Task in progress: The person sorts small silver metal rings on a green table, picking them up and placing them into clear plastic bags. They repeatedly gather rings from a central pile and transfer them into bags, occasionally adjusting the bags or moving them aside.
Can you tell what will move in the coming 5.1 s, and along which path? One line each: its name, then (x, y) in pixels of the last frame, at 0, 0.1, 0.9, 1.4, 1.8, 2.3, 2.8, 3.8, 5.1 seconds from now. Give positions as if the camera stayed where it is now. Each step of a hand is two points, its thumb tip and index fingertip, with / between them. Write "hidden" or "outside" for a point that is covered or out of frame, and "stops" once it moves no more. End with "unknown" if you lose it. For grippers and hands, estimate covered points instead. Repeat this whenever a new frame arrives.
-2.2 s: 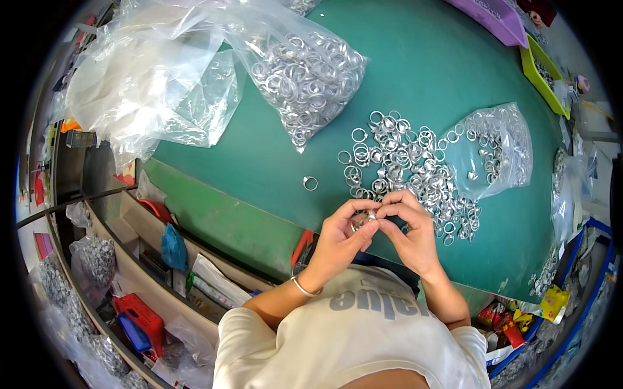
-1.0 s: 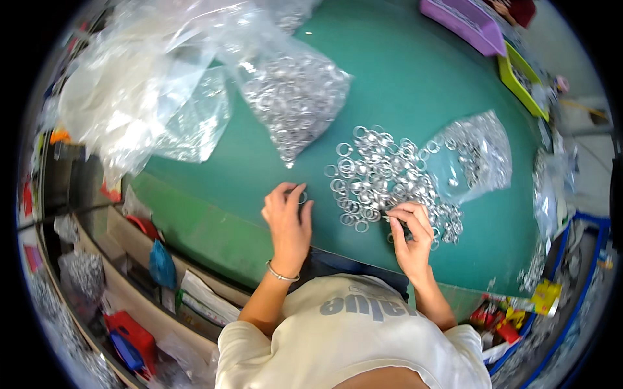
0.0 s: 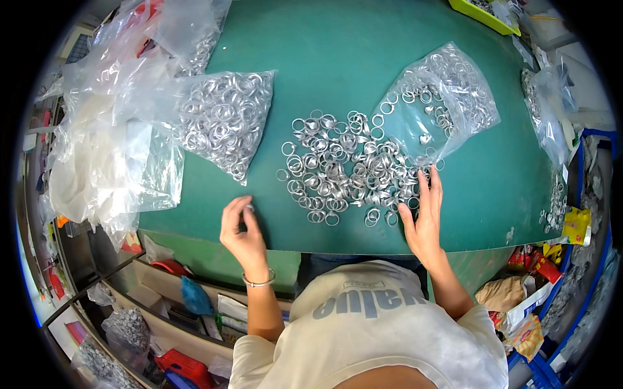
silver metal ring: hidden hidden hidden (356, 150) (365, 164) (374, 187) (204, 179) hidden hidden
left hand: (245, 208)/(247, 200) (233, 210)/(235, 199) (313, 127)/(310, 121) (343, 148)/(359, 136) (358, 165)/(367, 150) (364, 183)/(370, 172) (209, 174)/(213, 158) (360, 182)/(364, 169) (328, 212)/(338, 183)
right hand: (402, 204)/(421, 173) (403, 203)/(417, 177) (416, 150)/(416, 143) (416, 148)/(415, 143) (409, 159)/(410, 149) (374, 198)/(380, 184) (438, 184)/(443, 169) (432, 149)/(424, 138) (372, 207)/(385, 193)

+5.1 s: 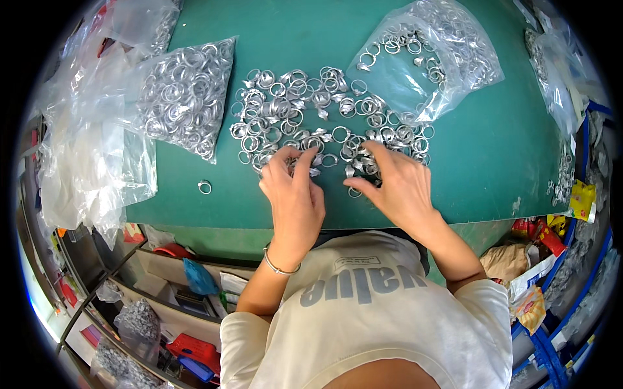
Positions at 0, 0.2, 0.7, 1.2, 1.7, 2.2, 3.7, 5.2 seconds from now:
silver metal ring: hidden hidden (402, 156) (378, 173) (446, 187) hidden hidden hidden
silver metal ring: hidden hidden hidden hidden hidden hidden (437, 168) (408, 192)
left hand: (308, 182)/(315, 149) (324, 181)/(327, 160) (346, 166)/(352, 147) (363, 179)/(369, 161) (352, 167)/(366, 143) (344, 161)/(343, 151) (338, 150)/(347, 142) (404, 209)/(407, 187)
right hand: (356, 175)/(372, 158) (371, 167)/(379, 164) (404, 155)/(399, 159) (387, 189)/(376, 177) (454, 166)/(443, 156) (423, 167)/(426, 153) (440, 164)/(440, 162) (410, 200)/(409, 195)

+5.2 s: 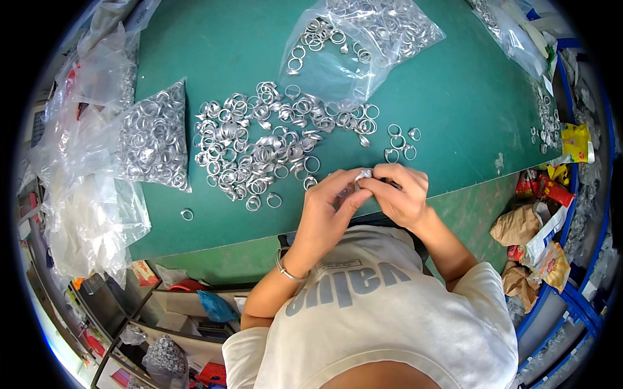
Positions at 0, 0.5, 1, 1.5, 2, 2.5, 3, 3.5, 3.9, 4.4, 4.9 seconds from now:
silver metal ring: hidden hidden hidden hidden hidden hidden (331, 175) (288, 201) (281, 224) (289, 224) (280, 211)
left hand: (364, 193)/(363, 172) (345, 135)/(344, 116) (317, 158)/(328, 137) (331, 153)/(341, 142) (295, 163)/(291, 146) (269, 183)/(263, 169) (301, 204)/(277, 179) (294, 204)/(304, 193) (283, 206)/(296, 201) (303, 220)/(316, 212) (297, 216)/(309, 214)
right hand: (370, 183)/(363, 178) (363, 141)/(359, 119) (372, 111)/(374, 103) (367, 114)/(370, 107) (360, 125)/(361, 115) (366, 135)/(367, 123) (335, 166)/(327, 159) (359, 149)/(343, 132) (390, 132)/(385, 121) (374, 149)/(371, 128) (307, 136)/(302, 127)

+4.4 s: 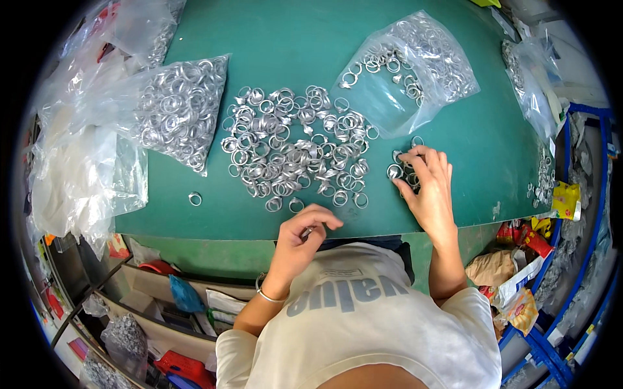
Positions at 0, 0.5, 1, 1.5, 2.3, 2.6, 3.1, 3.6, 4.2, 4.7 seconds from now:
silver metal ring: (307, 231) (303, 218) (299, 203) (286, 211) (261, 222) (263, 222) (266, 220) (266, 221) (255, 226) (258, 224)
silver metal ring: hidden hidden hidden hidden hidden (325, 122) (331, 167) (332, 174) hidden hidden
left hand: (320, 230)/(338, 225) (315, 225)/(330, 226) (319, 190)/(325, 173) (306, 193)/(305, 176) (261, 198)/(261, 189) (264, 197)/(264, 190) (268, 198)/(266, 188) (268, 198)/(266, 189) (253, 205)/(251, 199) (256, 203)/(254, 198)
right hand: (400, 178)/(403, 159) (345, 151)/(344, 141) (349, 146)/(339, 142) (345, 161)/(345, 136) (322, 109)/(315, 101) (327, 133)/(325, 127) (333, 173)/(326, 170) (332, 183)/(328, 176) (305, 186)/(295, 173) (308, 188)/(292, 174)

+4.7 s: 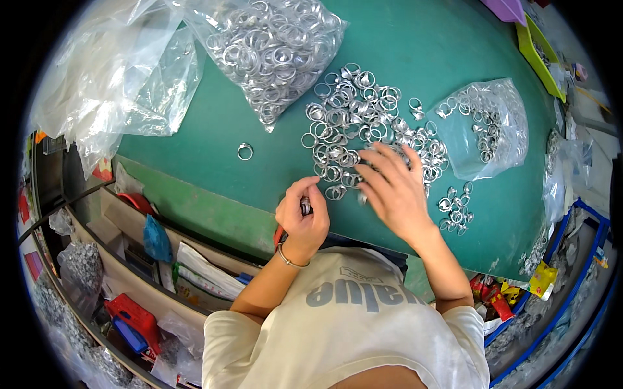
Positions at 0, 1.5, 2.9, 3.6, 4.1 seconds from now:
silver metal ring: (306, 205) (310, 206) (320, 201) stops
silver metal ring: hidden hidden hidden (367, 130) (370, 146)
left hand: (311, 184)/(312, 177) (315, 184)/(318, 179) (324, 179)/(326, 169) stops
right hand: (366, 188)/(361, 169) (371, 179)/(367, 179) (365, 164)/(358, 139) (366, 122)/(360, 127) (375, 150)/(371, 146)

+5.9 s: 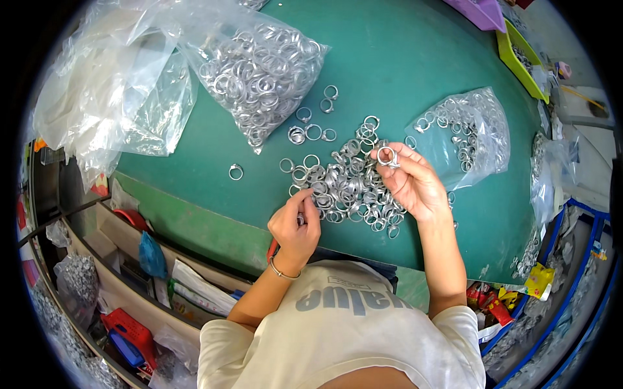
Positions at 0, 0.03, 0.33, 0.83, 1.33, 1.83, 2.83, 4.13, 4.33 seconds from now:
silver metal ring: (386, 156) (387, 156) (380, 177) hidden hidden hidden hidden hidden hidden
right hand: (395, 153)/(387, 146) (395, 154)/(387, 147) (382, 178)/(371, 163) (441, 157)/(447, 135) (415, 139)/(433, 115) (408, 196)/(401, 182) (394, 200)/(391, 169) (411, 183)/(420, 162) (446, 173)/(458, 156)

